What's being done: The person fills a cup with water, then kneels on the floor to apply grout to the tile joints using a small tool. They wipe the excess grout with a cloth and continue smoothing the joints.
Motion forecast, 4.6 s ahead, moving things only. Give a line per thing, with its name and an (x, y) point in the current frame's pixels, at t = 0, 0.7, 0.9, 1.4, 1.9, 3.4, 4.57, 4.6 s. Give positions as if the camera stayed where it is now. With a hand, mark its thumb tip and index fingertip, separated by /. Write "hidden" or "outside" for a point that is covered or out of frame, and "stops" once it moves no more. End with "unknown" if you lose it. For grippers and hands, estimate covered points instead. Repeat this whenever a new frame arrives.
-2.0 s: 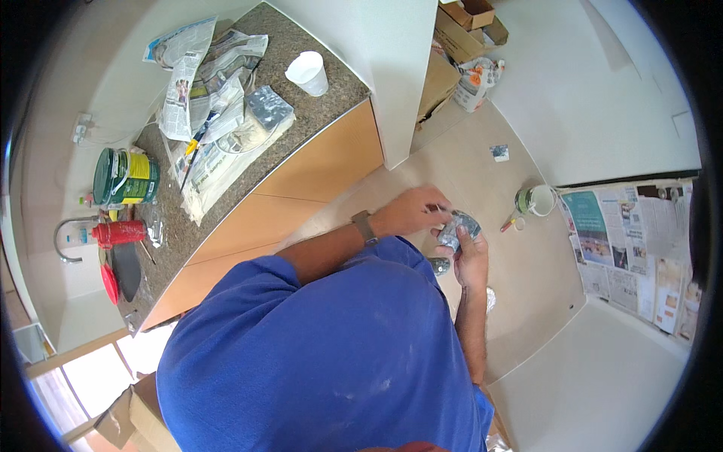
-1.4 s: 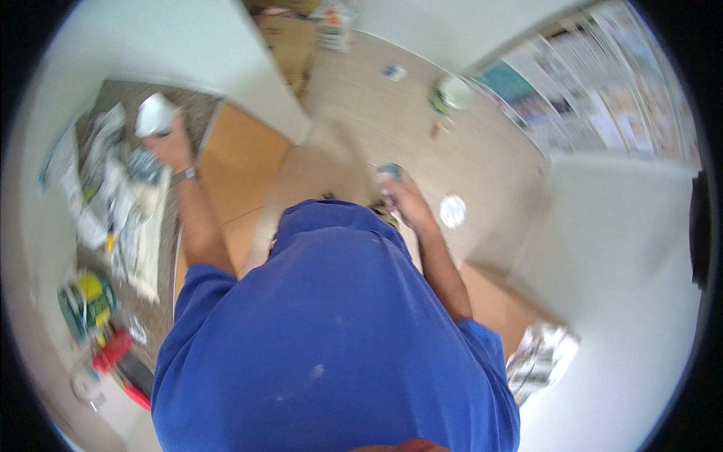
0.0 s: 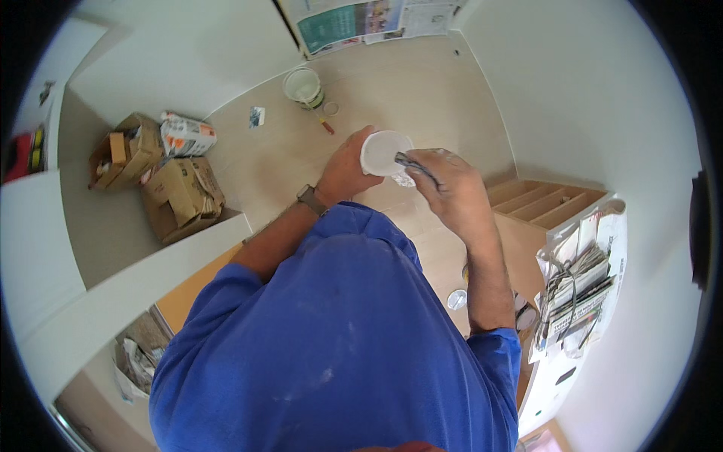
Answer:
white plastic cup: (386, 153) (461, 69) (479, 62) (516, 47) (506, 37) outside (399, 2) (398, 1)
dark paint-stained sandpaper piece: (416, 167) (456, 83) (473, 73) hidden hidden (479, 103) (478, 98) (482, 97)
left hand: (383, 174)/(375, 132) (456, 96)/(465, 72) (469, 85)/(478, 67) (506, 65)/(515, 53) (496, 50)/(507, 44) (406, 3)/outside (402, 11)/(397, 6) (401, 11)/(396, 6)
right hand: (415, 171)/(416, 154) (463, 90)/(462, 86) (476, 79)/(474, 73) (509, 64)/(509, 63) (501, 50)/(500, 49) (474, 106)/(479, 104) (473, 101)/(481, 98) (475, 101)/(483, 98)

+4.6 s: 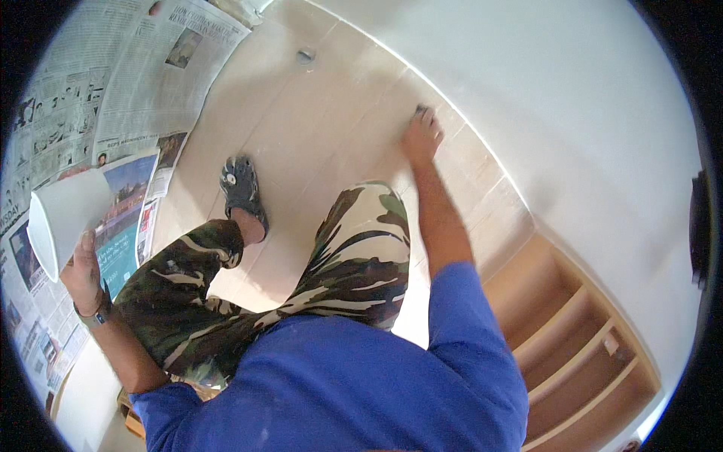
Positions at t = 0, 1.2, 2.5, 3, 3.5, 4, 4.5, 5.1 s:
white plastic cup: (68, 217) (60, 223) (66, 222) (65, 221) (61, 161) (78, 83) (115, 37) (61, 140)
dark paint-stained sandpaper piece: (423, 111) (437, 108) (410, 130) (403, 137) (390, 167) (397, 189) stops
round white rag: hidden hidden hidden hidden hidden hidden (369, 343) (445, 169)
left hand: (86, 235)/(78, 223) (75, 242)/(67, 226) (78, 238)/(65, 220) (81, 239)/(68, 223) (77, 187)/(65, 162) (84, 115)/(91, 83) (116, 74)/(123, 56) (74, 171)/(69, 146)
right hand: (412, 131)/(426, 112) (416, 123)/(433, 110) (394, 142)/(411, 128) (393, 142)/(412, 127) (378, 181)/(391, 162) (414, 248)/(431, 234) (355, 325)/(356, 324) (421, 154)/(437, 137)

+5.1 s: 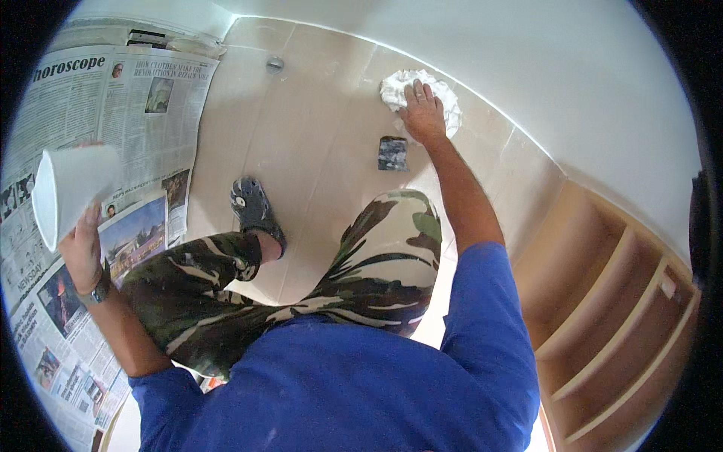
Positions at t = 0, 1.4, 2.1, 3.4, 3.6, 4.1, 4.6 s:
white plastic cup: (72, 190) (84, 235) (89, 183) (151, 123) (152, 121) (169, 129) (208, 130)
dark paint-stained sandpaper piece: (392, 154) (358, 194) (381, 166) (382, 166) (396, 171) (405, 164) (200, 190)
round white rag: (420, 102) (252, 437) stops
left hand: (88, 210)/(81, 195) (103, 245)/(90, 229) (120, 214)/(100, 162) (174, 181)/(143, 109) (177, 178)/(147, 105) (193, 186)/(157, 105) (220, 181)/(194, 106)
right hand: (405, 108)/(412, 87) (390, 191)/(393, 177) (393, 162)/(382, 154) (398, 164)/(391, 143) (402, 181)/(405, 155) (408, 182)/(413, 161) (272, 161)/(235, 118)

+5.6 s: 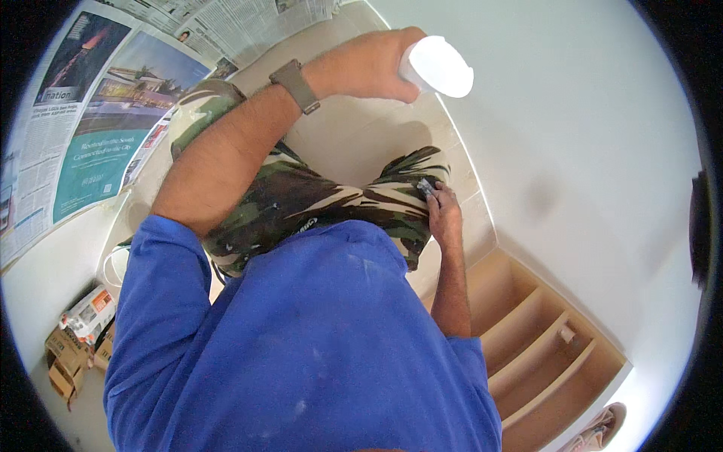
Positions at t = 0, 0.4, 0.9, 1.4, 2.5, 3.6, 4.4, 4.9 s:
white plastic cup: (437, 68) (441, 85) (432, 111) (415, 106) (401, 51) (105, 78) (108, 78) (107, 88)
dark paint-stained sandpaper piece: (427, 188) (447, 190) (441, 116) hidden (503, 144) (437, 139) (442, 122) (424, 113)
left hand: (413, 90)/(425, 48) (414, 103)/(435, 65) (419, 138)/(451, 98) (408, 131)/(437, 93) (395, 92)/(401, 42) (108, 87)/(109, 86) (110, 89)/(110, 89) (109, 99)/(106, 94)
right hand: (432, 196)/(434, 190) (448, 200)/(452, 192) (459, 136)/(453, 115) (434, 122)/(435, 122) (513, 143)/(498, 135) (433, 145)/(442, 137) (438, 132)/(444, 123) (417, 125)/(427, 112)

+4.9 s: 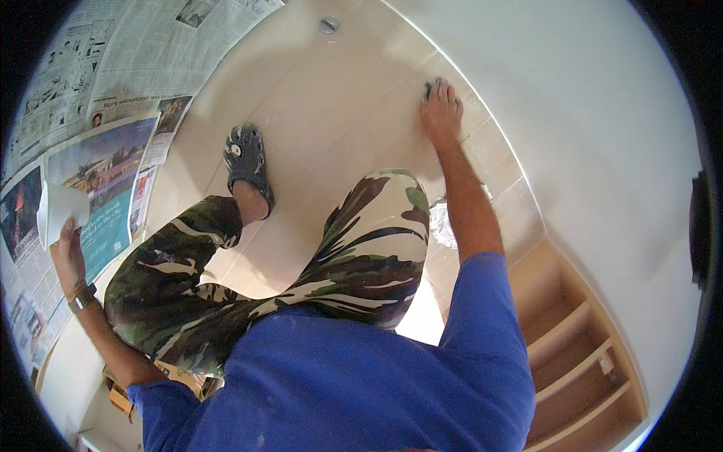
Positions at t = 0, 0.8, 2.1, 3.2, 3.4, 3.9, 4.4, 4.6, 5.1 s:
white plastic cup: (62, 211) (62, 223) (68, 245) (57, 229) (55, 224) (48, 207) (50, 198) (47, 195) (48, 208)
dark paint-stained sandpaper piece: (433, 87) (417, 70) (383, 99) (459, 116) (460, 110) (469, 109) (471, 120) (485, 113) (438, 142)
left hand: (66, 223)/(65, 212) (68, 237)/(70, 227) (72, 255)/(75, 245) (65, 238)/(69, 229) (60, 235)/(64, 223) (56, 219)/(55, 203) (58, 212)/(52, 196) (52, 208)/(54, 194) (53, 219)/(54, 202)
right hand: (426, 104)/(437, 85) (398, 89)/(418, 69) (373, 119)/(391, 92) (444, 123)/(469, 109) (441, 120)/(467, 106) (448, 124)/(474, 112) (449, 122)/(478, 114) (459, 117)/(491, 111) (415, 161)/(444, 140)

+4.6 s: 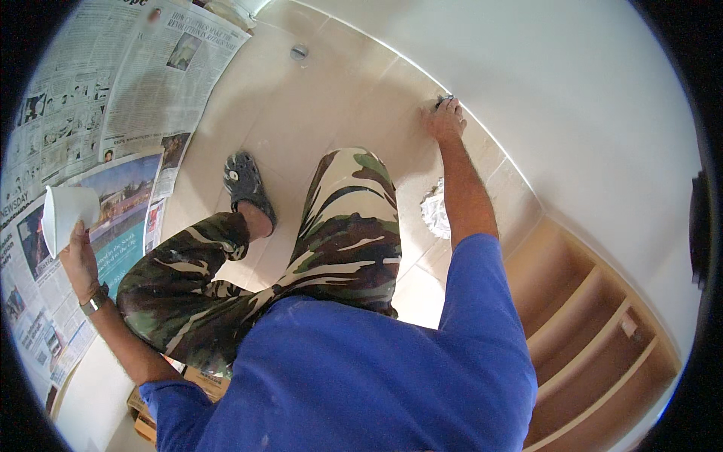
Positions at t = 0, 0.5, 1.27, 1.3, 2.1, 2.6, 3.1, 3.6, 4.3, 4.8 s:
white plastic cup: (69, 215) (70, 224) (66, 215) (66, 216) (66, 217) (67, 217) (73, 226) (154, 190) (271, 127) (378, 103)
dark paint-stained sandpaper piece: (444, 102) (408, 138) (398, 173) (399, 172) (390, 165) (438, 139) (421, 106) (330, 68) (294, 93) (395, 77)
left hand: (74, 225)/(75, 215) (75, 232)/(75, 221) (74, 226)/(71, 213) (73, 225)/(71, 213) (72, 226)/(68, 212) (75, 228)/(70, 214) (83, 238)/(82, 228) (169, 223)/(132, 165) (282, 155)/(259, 112) (225, 132)/(217, 113)
right hand: (421, 111)/(449, 99) (391, 160)/(413, 135) (387, 186)/(406, 165) (385, 191)/(403, 170) (383, 177)/(397, 156) (420, 149)/(442, 137) (408, 125)/(423, 107) (347, 74)/(331, 53) (291, 109)/(296, 97) (392, 88)/(398, 82)

